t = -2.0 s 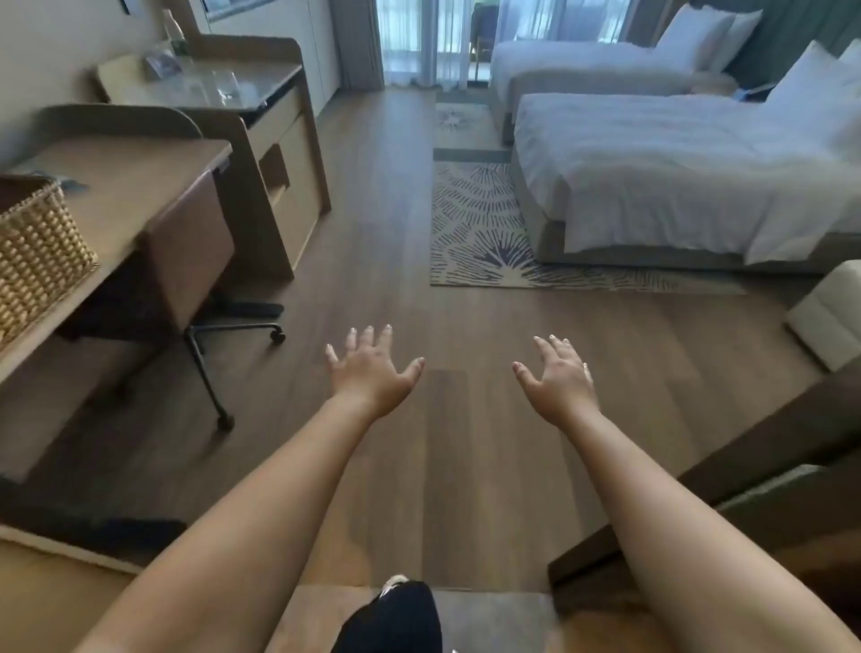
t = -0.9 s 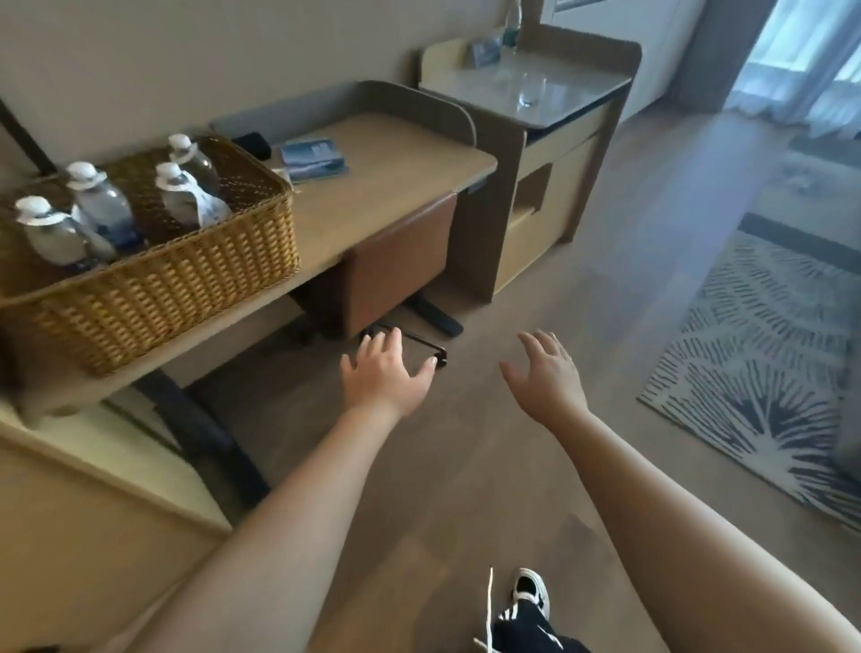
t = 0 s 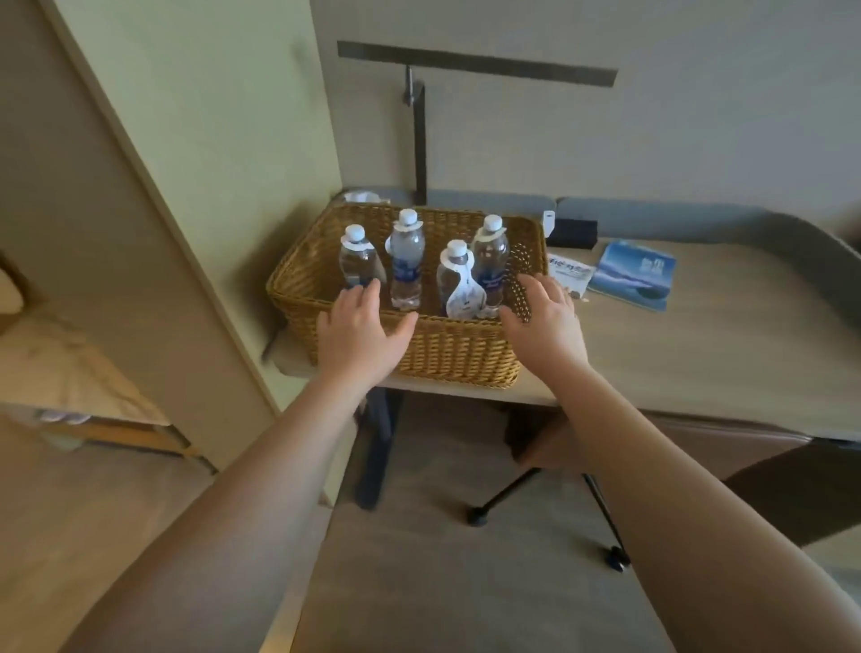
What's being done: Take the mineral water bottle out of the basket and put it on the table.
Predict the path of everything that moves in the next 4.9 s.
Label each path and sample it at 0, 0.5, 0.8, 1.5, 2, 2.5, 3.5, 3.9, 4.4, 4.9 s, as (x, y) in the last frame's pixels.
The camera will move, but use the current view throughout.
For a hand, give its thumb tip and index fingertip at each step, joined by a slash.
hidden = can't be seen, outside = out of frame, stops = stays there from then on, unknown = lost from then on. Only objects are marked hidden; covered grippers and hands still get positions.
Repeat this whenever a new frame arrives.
clear water bottle with blue band: (361, 265) (361, 265) (358, 267) (383, 217) (557, 148) (709, 233) (741, 284) (743, 291) stops
clear water bottle with blue band: (456, 280) (456, 280) (449, 285) (462, 241) (656, 147) (817, 242) (824, 287) (813, 295) stops
white paper bottle-neck tag: (358, 248) (358, 248) (359, 250) (391, 195) (580, 132) (735, 216) (769, 263) (777, 268) stops
white paper bottle-neck tag: (464, 292) (464, 292) (455, 296) (467, 247) (672, 148) (837, 241) (841, 281) (845, 273) stops
left hand: (412, 309)/(374, 276) (368, 251)/(332, 220) (381, 263)/(346, 235) (406, 208)/(389, 185) (593, 120)/(575, 107) (763, 218)/(725, 205) (806, 270)/(750, 243) (744, 243)/(706, 210) (543, 196)/(510, 158) (426, 233)/(370, 201)
right hand: (501, 303)/(524, 271) (438, 262)/(466, 229) (428, 275)/(461, 230) (450, 226)/(478, 193) (658, 104)/(705, 81) (817, 211)/(844, 203) (817, 264)/outside (813, 213)/(853, 187) (579, 213)/(597, 181) (471, 250)/(511, 209)

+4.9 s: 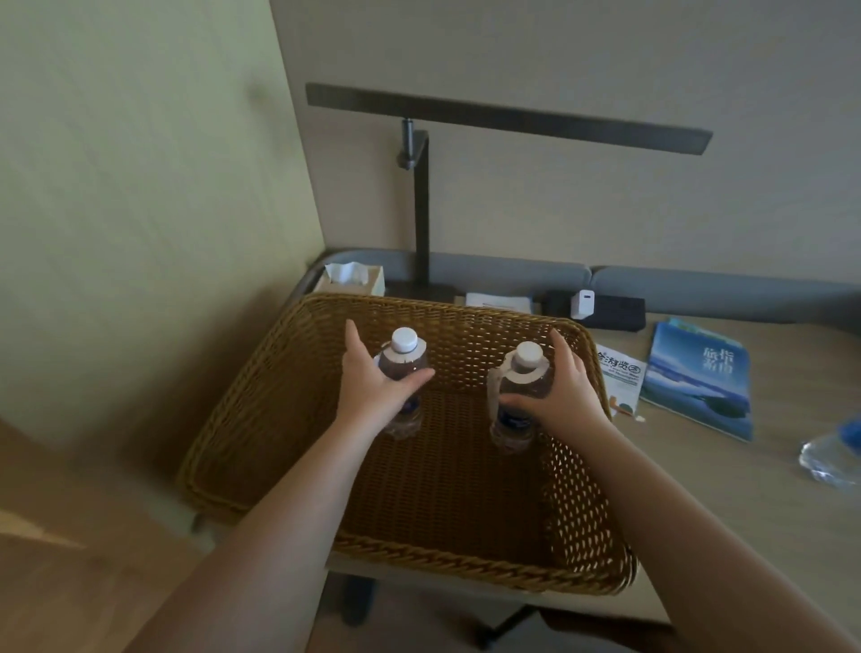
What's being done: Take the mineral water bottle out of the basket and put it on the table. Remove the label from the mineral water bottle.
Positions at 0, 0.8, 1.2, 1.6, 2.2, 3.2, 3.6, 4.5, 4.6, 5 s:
clear water bottle with blue band: (402, 381) (414, 358) (573, 241) (801, 356) (727, 421) (734, 423) (741, 421) (752, 429) (751, 427) (778, 415)
clear water bottle with blue band: (519, 396) (531, 364) (780, 267) outside (826, 434) stops
white paper bottle-neck tag: (400, 357) (424, 323) (627, 205) outside (781, 400) (796, 416) (803, 433) outside outside outside
white paper bottle-neck tag: (500, 384) (511, 348) (758, 234) outside (813, 408) (804, 412) stops
left hand: (432, 372)/(351, 317) (444, 348)/(409, 321) (623, 223)/(591, 189) outside/(819, 316) (779, 426)/(723, 397) (767, 421)/(718, 369) (742, 413)/(724, 370) (746, 421)/(729, 385) (744, 420)/(725, 385) (763, 405)/(730, 374)
right hand: (497, 396)/(554, 328) (512, 366)/(542, 321) (766, 250)/(827, 215) outside (812, 435)/(834, 404) (808, 440)/(817, 406) (766, 434)/(780, 390) (858, 411)/(855, 412) outside outside

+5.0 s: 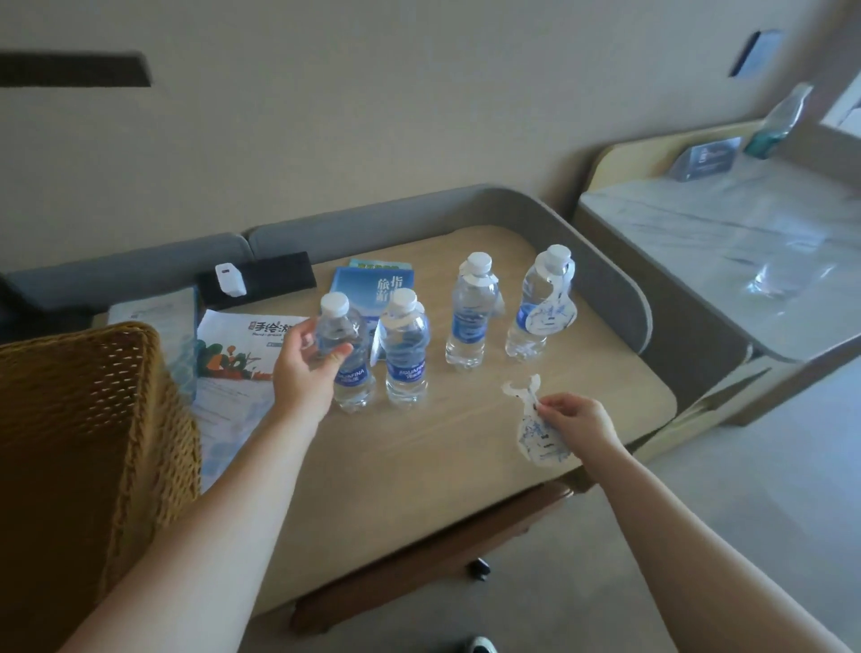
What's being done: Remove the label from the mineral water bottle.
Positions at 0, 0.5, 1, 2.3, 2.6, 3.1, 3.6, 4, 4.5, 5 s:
clear water bottle with blue band: (405, 347) (405, 347) (409, 347) (416, 358) (415, 359) (420, 364) (422, 349) (421, 330) (425, 321) (425, 321)
white paper bottle-neck tag: (381, 335) (381, 335) (386, 339) (432, 367) (442, 375) (443, 349) (513, 357) (555, 424) (561, 419) (561, 419)
left hand: (347, 343)/(321, 321) (349, 344)/(323, 319) (353, 346)/(299, 313) (424, 356)/(386, 309) (422, 356)/(404, 317) (419, 350)/(409, 313) (429, 340)/(401, 308) (430, 319)/(401, 296) (510, 318)/(502, 284) (556, 305)/(535, 277)
right hand: (535, 408)/(536, 408) (508, 378)/(522, 360) (401, 354)/(423, 315) (418, 368)/(438, 318) (446, 363)/(444, 360) (450, 331)/(438, 322) (520, 341)/(510, 326) (556, 413)/(551, 401) (567, 327)/(587, 309) (563, 311)/(563, 310)

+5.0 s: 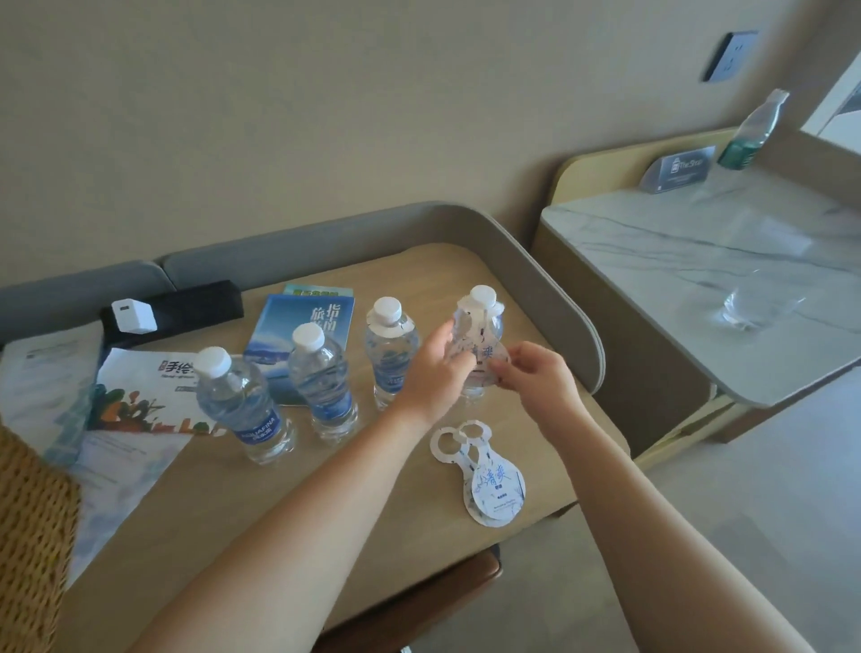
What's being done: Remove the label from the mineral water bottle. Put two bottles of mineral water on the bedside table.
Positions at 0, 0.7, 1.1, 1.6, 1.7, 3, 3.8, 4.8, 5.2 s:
white paper bottle-neck tag: (405, 334) (405, 334) (405, 334) (416, 350) (413, 350) (406, 304) (483, 452) (541, 402) (548, 404)
white paper bottle-neck tag: (480, 345) (497, 467) (504, 461) (504, 461) (504, 461) (504, 461) (492, 455) (547, 403) (552, 407)
white paper bottle-neck tag: (480, 487) (480, 487) (480, 487) (480, 487) (480, 487) (480, 487) (468, 467) (537, 417) (550, 417)
white paper bottle-neck tag: (495, 479) (495, 479) (495, 479) (495, 479) (495, 479) (495, 479) (476, 461) (541, 411) (550, 412)
left hand: (473, 360)/(459, 321) (431, 374)/(440, 347) (430, 358)/(366, 315) (400, 357)/(372, 306) (395, 367)/(370, 309) (400, 373)/(374, 316) (406, 382)/(358, 328) (409, 374)/(364, 333) (436, 329)/(382, 301)
right hand: (490, 360)/(490, 360) (513, 472)/(510, 465) (480, 389)/(475, 382) (407, 368)/(423, 313) (397, 368)/(421, 316) (421, 291)/(414, 284) (448, 492)/(449, 437) (486, 386)/(504, 342) (446, 351)/(473, 289)

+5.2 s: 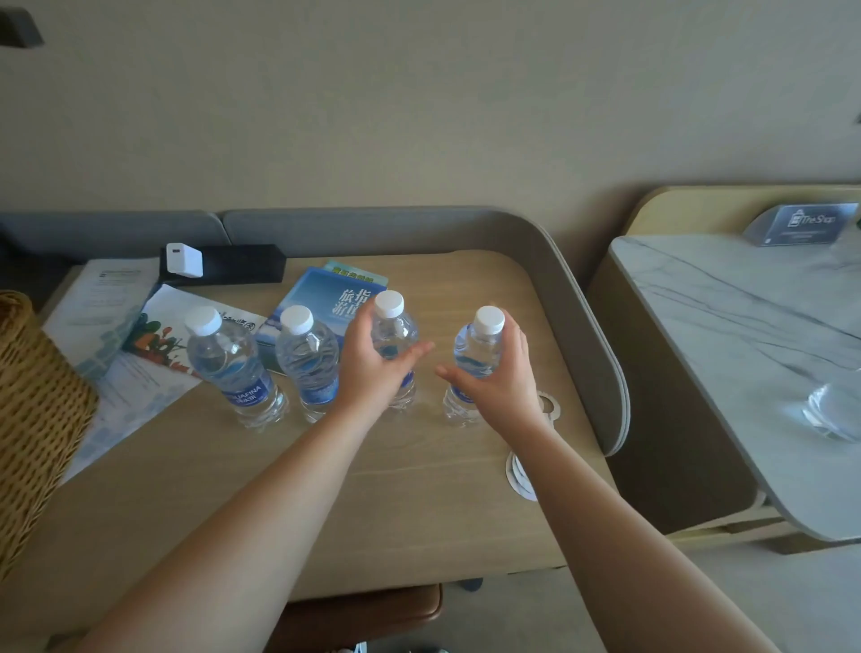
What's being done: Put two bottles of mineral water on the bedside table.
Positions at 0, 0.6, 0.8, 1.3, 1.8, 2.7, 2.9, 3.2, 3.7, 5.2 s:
clear water bottle with blue band: (394, 350) (404, 414) (391, 452) (584, 648) outside hidden hidden hidden hidden hidden
clear water bottle with blue band: (474, 365) (468, 424) (463, 467) outside outside hidden hidden hidden hidden hidden
left hand: (434, 342)/(388, 300) (437, 407)/(403, 368) (428, 446)/(394, 404) outside/(623, 578) outside unknown
right hand: (435, 368)/(487, 309) (436, 417)/(477, 370) (433, 453)/(478, 409) outside outside unknown

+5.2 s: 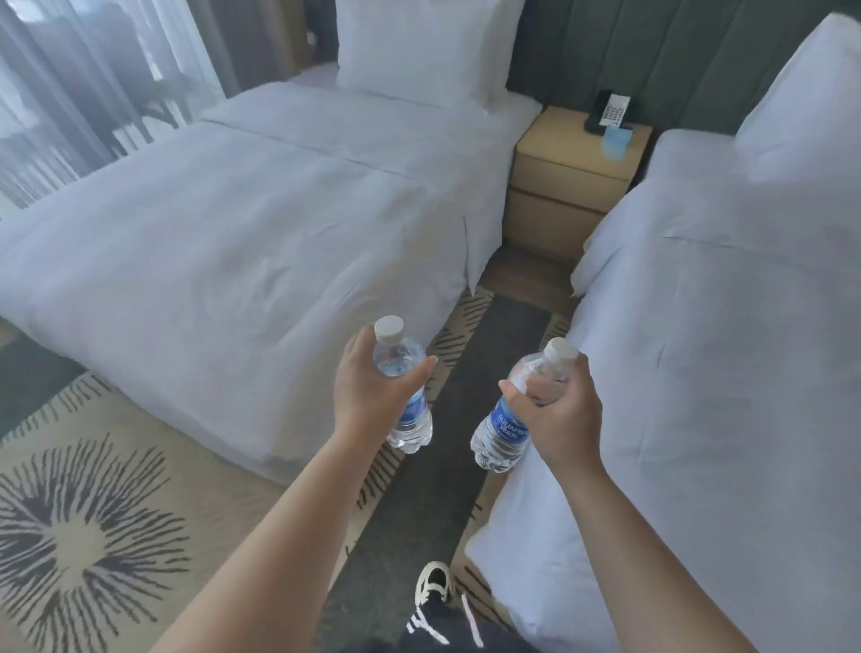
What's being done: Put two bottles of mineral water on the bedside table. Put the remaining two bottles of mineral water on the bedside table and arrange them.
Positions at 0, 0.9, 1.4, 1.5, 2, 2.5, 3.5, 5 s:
clear water bottle with blue band: (401, 385) (499, 130) (537, 89) (549, 75) (565, 51) (563, 50) (573, 67) hidden
clear water bottle with blue band: (522, 405) (551, 166) (583, 111) (593, 92) (607, 60) (595, 56) (591, 74) hidden
left hand: (434, 359)/(396, 328) (520, 121)/(504, 106) (553, 78)/(540, 72) (564, 65)/(551, 58) (578, 41)/(566, 39) (574, 46)/(564, 44) (585, 64)/(573, 64) (701, 87)/(717, 92)
right hand: (500, 384)/(547, 349) (543, 152)/(573, 145) (575, 100)/(598, 95) (586, 82)/(607, 76) (600, 52)/(616, 49) (589, 52)/(602, 48) (580, 74)/(597, 69) (702, 97)/(716, 109)

